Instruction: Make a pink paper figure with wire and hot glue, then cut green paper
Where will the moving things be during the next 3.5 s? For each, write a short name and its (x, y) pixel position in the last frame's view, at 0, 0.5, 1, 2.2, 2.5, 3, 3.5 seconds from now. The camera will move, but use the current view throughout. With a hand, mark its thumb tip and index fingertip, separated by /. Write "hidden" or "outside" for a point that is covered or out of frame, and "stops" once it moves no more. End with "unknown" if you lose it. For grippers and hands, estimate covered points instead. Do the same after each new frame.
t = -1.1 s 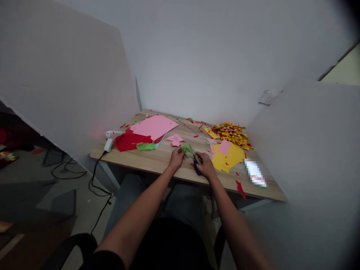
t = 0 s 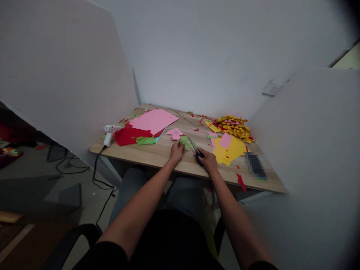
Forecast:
dark-handled scissors: (196, 151) (202, 149) (199, 151) (191, 125) (183, 129) (187, 129) (187, 176)
small green paper piece: hidden (184, 141) (180, 141) (170, 113) (170, 116) (174, 112) (181, 154)
right hand: (196, 154)/(197, 148) (199, 150)/(203, 144) (200, 153)/(203, 146) (188, 127)/(192, 122) (180, 130)/(183, 125) (182, 129)/(185, 126) (184, 177)/(183, 176)

